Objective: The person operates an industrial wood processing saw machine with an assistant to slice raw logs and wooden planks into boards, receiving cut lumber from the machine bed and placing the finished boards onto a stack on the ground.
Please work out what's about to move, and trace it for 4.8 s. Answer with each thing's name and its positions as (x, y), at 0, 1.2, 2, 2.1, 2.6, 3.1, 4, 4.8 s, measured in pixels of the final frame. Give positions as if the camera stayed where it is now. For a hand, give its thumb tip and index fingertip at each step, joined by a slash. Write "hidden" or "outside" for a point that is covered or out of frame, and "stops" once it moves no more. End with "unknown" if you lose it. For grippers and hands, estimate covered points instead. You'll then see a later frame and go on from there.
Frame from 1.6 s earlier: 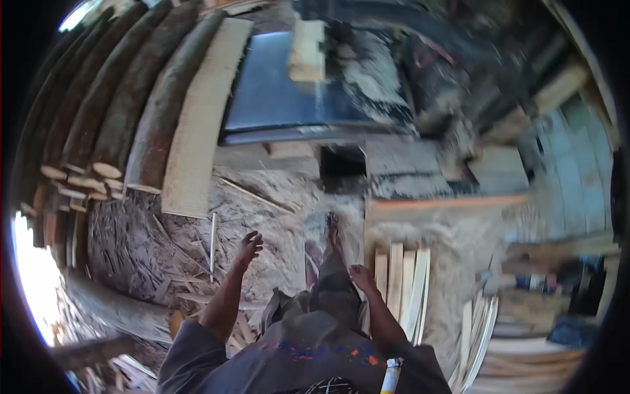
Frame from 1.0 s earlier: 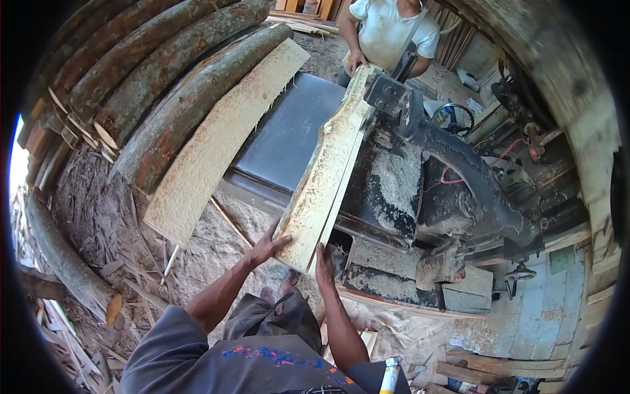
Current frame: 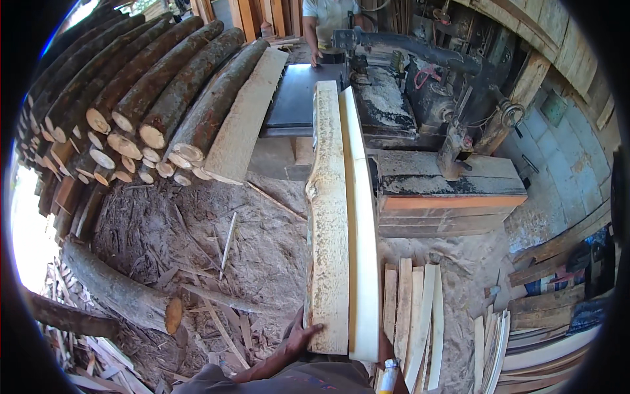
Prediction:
thick pale plank with wavy bark edge: (329, 212) hidden (330, 93) (338, 95) (331, 132) (329, 196) hidden (331, 83)
thin pale sawn board: (362, 217) (442, 316) hidden hidden hidden hidden hidden hidden
thin pale sawn board: hidden hidden hidden (350, 94) (346, 133) (351, 203) (445, 314) hidden
left hand: (322, 323)/(308, 302) (292, 273)/(292, 278) (323, 117)/(313, 120) (325, 129)/(314, 130) (326, 211)/(312, 204) (323, 305)/(310, 290) (412, 296)/(409, 285) (320, 164)/(304, 163)
right hand: (382, 323)/(369, 323) (386, 338)/(384, 340) (345, 119)/(346, 127) (340, 132)/(344, 138) (348, 214)/(351, 213) (358, 323)/(357, 316) outside (362, 178)/(362, 184)

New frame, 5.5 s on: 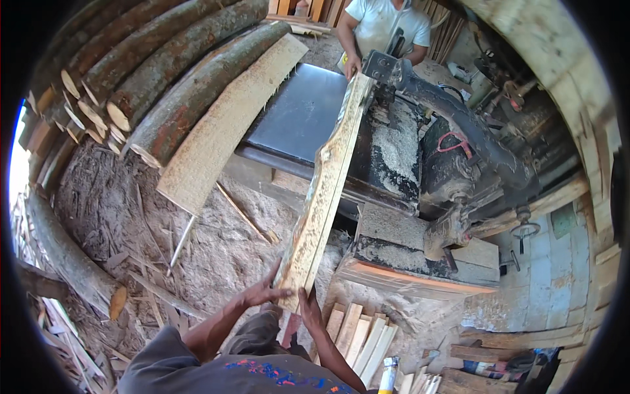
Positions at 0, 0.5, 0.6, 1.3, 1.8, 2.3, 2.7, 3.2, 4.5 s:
thick pale plank with wavy bark edge: (325, 187) (291, 289) (295, 287) hidden hidden (348, 128) (335, 165) (312, 246) hidden
thin pale sawn board: (337, 195) (312, 277) (323, 274) (378, 355) (373, 379) hidden hidden hidden hidden
thin pale sawn board: hidden hidden hidden hidden hidden hidden hidden (327, 234) (367, 385)
left hand: (291, 293)/(280, 260) (261, 382)/(250, 351) (264, 385)/(254, 355) (364, 357)/(362, 338) (237, 320)/(236, 319) (325, 180)/(307, 165) (310, 252)/(297, 226) (281, 346)/(269, 309) (299, 359)/(302, 355)
right hand: (303, 289)/(310, 279) (277, 386)/(285, 372) outside/(293, 386) outside (316, 385)/(314, 384) (353, 199)/(350, 201) (315, 252)/(320, 245) (289, 344)/(293, 328) outside

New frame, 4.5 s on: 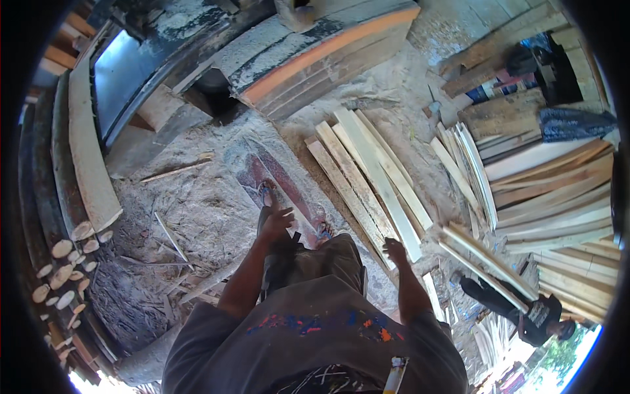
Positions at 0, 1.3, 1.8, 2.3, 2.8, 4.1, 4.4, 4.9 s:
thick pale plank with wavy bark edge: hidden (138, 93) (179, 169) (123, 86) hidden (129, 74) (140, 99) (223, 181)
thin pale board with dark knot: hidden hidden (217, 128) (261, 123) (393, 176) hidden hidden (387, 174)
left hand: (281, 217)/(284, 211) (181, 155)/(174, 150) (251, 250)/(232, 236) (164, 134)/(161, 134) (290, 203)/(296, 204) (173, 130)/(173, 132) (199, 165)/(193, 163) (315, 278)/(306, 256)
right hand: (378, 238)/(377, 237) (185, 150)/(192, 145) (258, 246)/(254, 230) (342, 227)/(343, 223) (443, 242)/(440, 241) (168, 141)/(176, 131) (193, 178)/(197, 169) (332, 281)/(330, 261)

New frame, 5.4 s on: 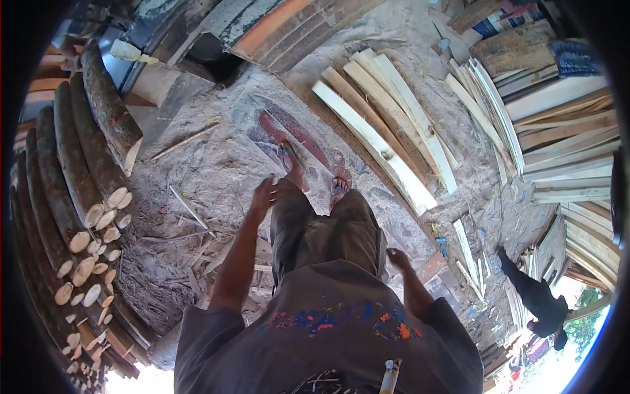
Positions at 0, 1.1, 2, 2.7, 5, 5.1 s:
half log with mottled bark: (108, 106) (108, 106) (108, 106) (113, 45) outside outside
short pale wood scrap: (132, 52) (269, 81) hidden hidden hidden hidden
left hand: (272, 179)/(274, 174) (356, 108)/(361, 110) (198, 170)/(200, 171) (141, 75)/(144, 82) (260, 124)/(257, 116) (239, 124)/(236, 119)
right hand: (386, 249)/(389, 249) (380, 33)/(376, 29) (296, 109)/(303, 114) (163, 45)/(172, 30) (353, 160)/(349, 162) (336, 151)/(335, 152)

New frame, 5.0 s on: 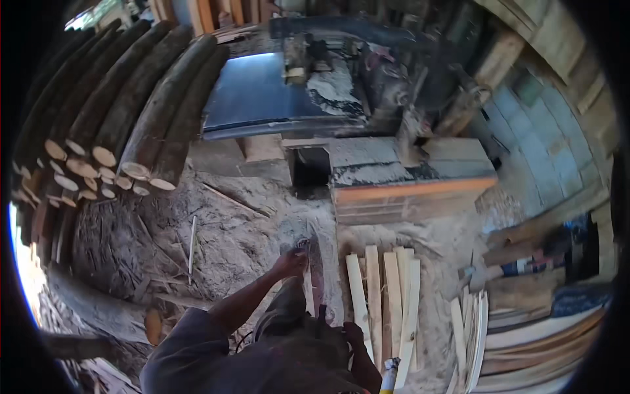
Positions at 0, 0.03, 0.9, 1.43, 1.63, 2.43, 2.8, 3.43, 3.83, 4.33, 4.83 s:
half log with mottled bark: (294, 59) (294, 59) (252, 98) (252, 213) (244, 249) hidden hidden (250, 69) (250, 69) (250, 69) (260, 102)
thin bark-covered offcut strip: hidden hidden (255, 121) (255, 199) (250, 225) (265, 247) outside hidden hidden hidden hidden
left hand: (304, 269)/(302, 259) (287, 257)/(285, 249) (260, 170)/(265, 181) (277, 282)/(282, 290) (272, 336)/(277, 340) (291, 367)/(294, 365) (284, 330)/(282, 326) (270, 327)/(268, 325) (279, 327)/(282, 326) (241, 209)/(248, 217) (251, 136)/(248, 138)
right hand: (350, 327)/(345, 327) (340, 314)/(338, 314) (279, 162)/(289, 162) (301, 278)/(309, 270) (293, 338)/(304, 319) (299, 330)/(304, 320) outside (344, 357)/(348, 350) (364, 313)/(365, 312) (307, 240)/(309, 246) (282, 116)/(296, 113)

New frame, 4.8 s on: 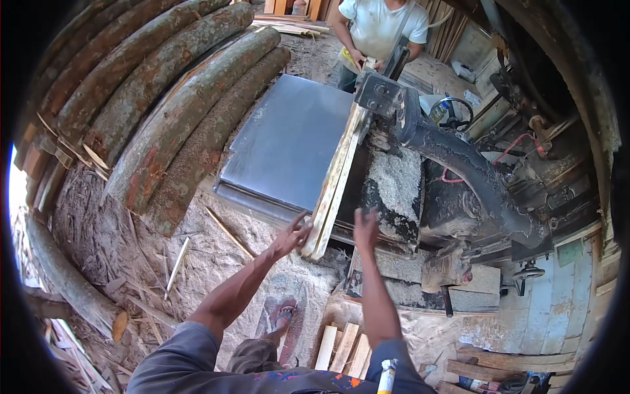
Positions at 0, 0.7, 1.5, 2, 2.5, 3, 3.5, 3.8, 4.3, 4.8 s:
half log with mottled bark: (340, 167) (307, 260) (322, 191) (344, 162) (366, 133) (346, 168) (332, 210) (318, 252) (286, 342) outside
thin pale sawn board: hidden (315, 274) (323, 313) outside (362, 373) (362, 373) (362, 373) (362, 373) (362, 373) hidden
thin pale sawn board: hidden hidden hidden hidden hidden hidden hidden hidden (290, 374) outside
left hand: (312, 228)/(306, 216) (274, 369)/(270, 344) (268, 275)/(274, 263) outside/(306, 388) (213, 339)/(213, 338) (313, 212)/(309, 206) (308, 286)/(302, 266) (289, 337)/(286, 316) outside/(269, 382) outside
right hand: (359, 214)/(375, 213) (282, 373)/(288, 359) outside outside (320, 387)/(318, 386) (333, 233)/(347, 223) (292, 334)/(302, 319) (281, 359)/(293, 339) outside outside

